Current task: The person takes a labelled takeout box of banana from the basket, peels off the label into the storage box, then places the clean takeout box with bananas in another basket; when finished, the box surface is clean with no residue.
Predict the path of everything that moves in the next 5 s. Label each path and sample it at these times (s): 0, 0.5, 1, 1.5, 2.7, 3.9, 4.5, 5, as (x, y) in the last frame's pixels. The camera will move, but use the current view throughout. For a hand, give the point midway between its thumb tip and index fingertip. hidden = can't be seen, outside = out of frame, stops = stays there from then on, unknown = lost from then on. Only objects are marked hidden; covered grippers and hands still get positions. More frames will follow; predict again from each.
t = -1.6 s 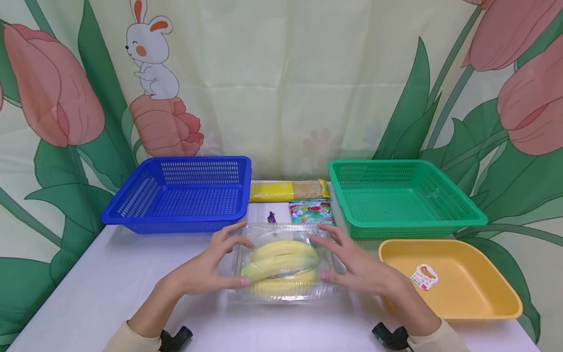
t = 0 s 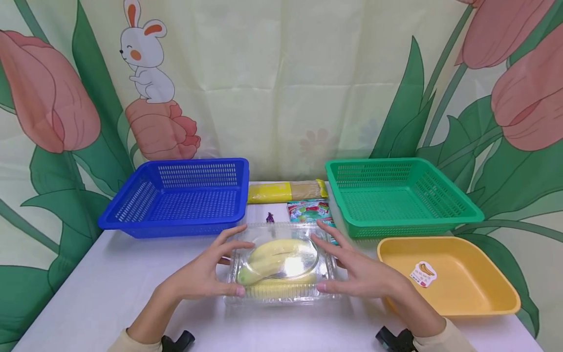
clear plastic takeout box of bananas: (281, 262) (283, 250) (276, 232) (261, 213) (207, 182) (196, 192) (193, 196) hidden
left hand: (252, 269) (252, 258) (247, 243) (230, 224) (187, 190) (173, 181) (168, 186) unknown
right hand: (318, 259) (321, 248) (317, 237) (299, 215) (244, 182) (226, 185) (220, 194) unknown

